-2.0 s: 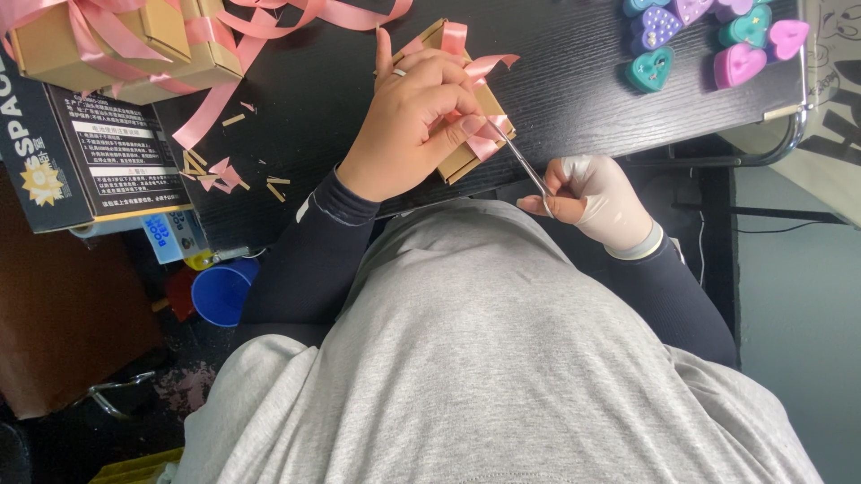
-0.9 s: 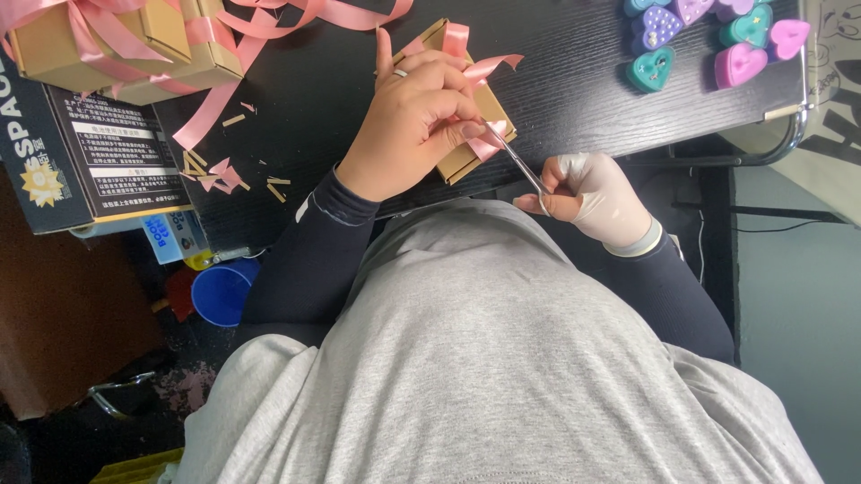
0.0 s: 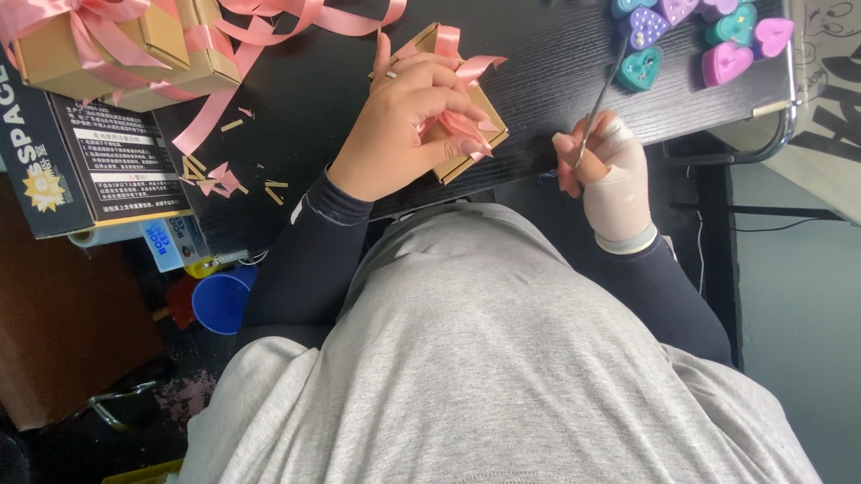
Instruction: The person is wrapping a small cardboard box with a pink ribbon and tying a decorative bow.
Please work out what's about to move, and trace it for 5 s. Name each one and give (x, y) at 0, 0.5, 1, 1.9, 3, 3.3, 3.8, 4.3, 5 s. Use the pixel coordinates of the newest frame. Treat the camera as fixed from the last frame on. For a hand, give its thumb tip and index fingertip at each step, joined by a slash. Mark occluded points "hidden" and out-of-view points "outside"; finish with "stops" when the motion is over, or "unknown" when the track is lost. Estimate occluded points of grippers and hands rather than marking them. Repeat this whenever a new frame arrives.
small cardboard box with pink bow: (452, 105) (439, 97) (430, 95) (430, 95) (438, 106) (451, 113) (446, 118) stops
metal scissors: (595, 110) (510, 74) (571, 96) (569, 118) (536, 27) (557, 43) (559, 85) (505, 105) (492, 99)
left hand: (484, 154)/(473, 134) (419, 103)/(408, 81) (427, 153)/(428, 135) (346, 167)/(340, 163) (433, 86)/(430, 54) (498, 70)/(488, 37) (486, 50)/(478, 45) (480, 47)/(477, 57) (476, 48)/(476, 56)
right hand: (556, 143)/(574, 147) (483, 119)/(531, 80) (525, 104)/(568, 79) (497, 164)/(518, 135) (482, 56)/(519, 21) (492, 65)/(535, 32) (515, 117)/(530, 112) (487, 165)/(505, 171) (463, 148)/(481, 155)

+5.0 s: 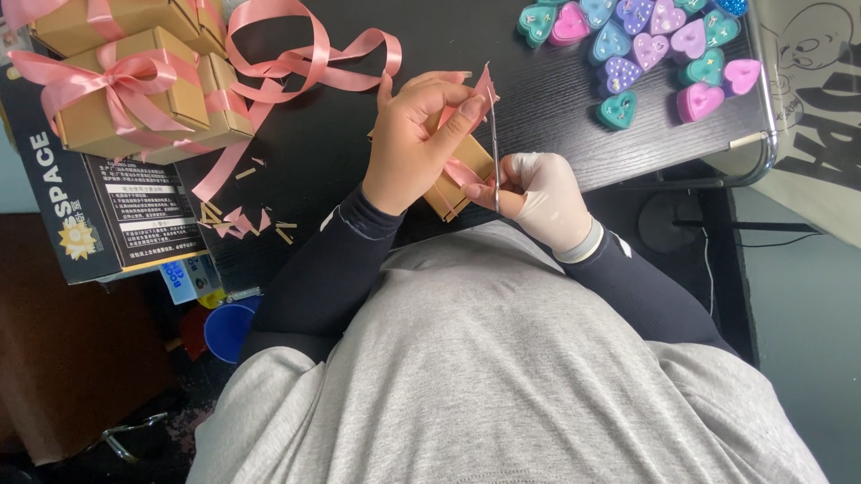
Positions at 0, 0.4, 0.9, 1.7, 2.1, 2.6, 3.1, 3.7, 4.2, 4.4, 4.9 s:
metal scissors: (495, 148) (497, 148) (499, 148) (502, 147) (507, 145) (509, 146) (510, 145) (516, 139) (515, 144) (513, 145) (526, 135)
left hand: (478, 108)/(479, 112) (480, 108)/(483, 113) (482, 109)/(485, 114) (486, 110)/(484, 117) (491, 113)/(487, 120) (488, 117)/(488, 122) (490, 118)/(489, 122) (488, 121)/(487, 124) (491, 122)/(487, 124) (492, 128)/(487, 130) (493, 130)/(488, 134)
right hand: (470, 194)/(487, 199) (471, 193)/(488, 197) (472, 191)/(494, 200) (476, 187)/(502, 203) (483, 189)/(517, 204) (489, 191)/(521, 205) (490, 188)/(525, 202) (497, 179)/(532, 198) (509, 194)/(522, 203) (505, 195)/(527, 205) (506, 177)/(539, 198)

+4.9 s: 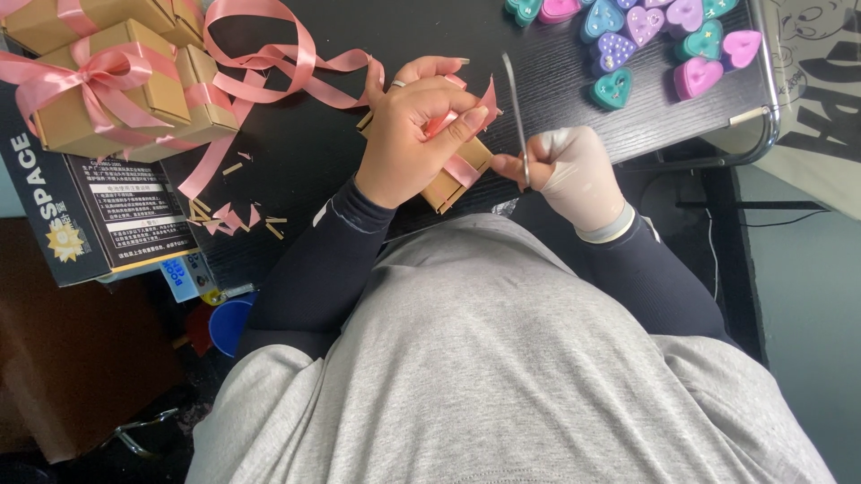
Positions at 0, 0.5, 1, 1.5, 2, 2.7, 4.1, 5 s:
small cardboard box with pink bow: (440, 155) (440, 149) (417, 142) (394, 156) (379, 168) (379, 168) (354, 214) (126, 122)
metal scissors: (518, 121) (586, 122) (582, 132) (519, 165) (519, 184) (471, 234) (533, 52) (395, 14)
loose length of pink ribbon: (280, 62) (280, 62) (280, 62) (280, 62) (280, 62) (280, 62) (280, 62) (335, 77)
left hand: (484, 117)/(479, 121) (488, 115)/(481, 89) (453, 222)/(335, 140) (435, 217)/(301, 164) (420, 240)/(414, 223) (479, 269)/(478, 269) (376, 254)/(301, 166) (156, 194)/(36, 72)
right hand: (499, 165)/(533, 186) (535, 148)/(546, 152) (552, 155)/(523, 142) (480, 217)/(461, 177) (493, 235)/(507, 238) (481, 287)/(479, 281) (515, 92)/(471, 74) (367, 61)/(348, 66)

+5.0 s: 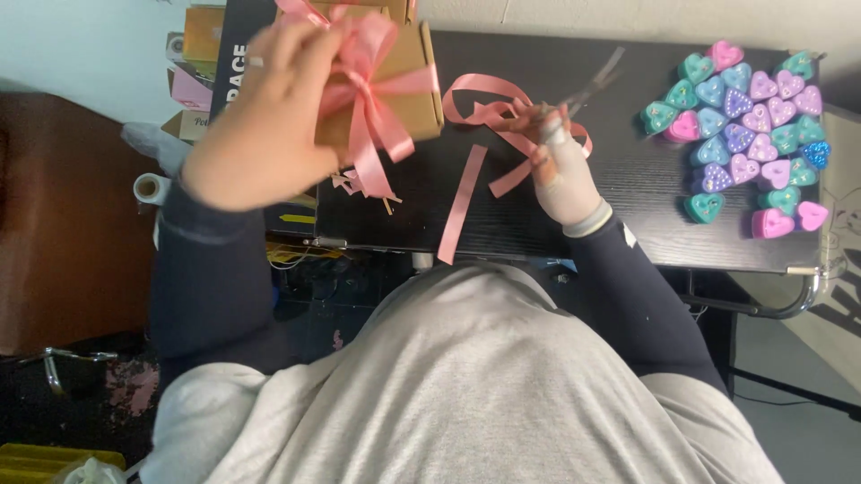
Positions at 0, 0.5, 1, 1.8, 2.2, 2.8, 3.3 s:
small cardboard box with pink bow: (374, 86) (399, 31) outside outside hidden hidden hidden
metal scissors: (579, 102) (682, 157) (680, 95) (753, 249) (662, 217) (445, 187) (424, 152)
loose length of pink ribbon: (504, 124) (537, 154) (545, 137) (537, 148) (540, 166) (282, 172) (295, 194)
right hand: (544, 124)/(513, 120) (664, 194)/(613, 163) (656, 144)/(595, 129) (719, 283)/(669, 248) (616, 244)/(632, 200) (421, 229)/(433, 179) (391, 189)/(384, 194)

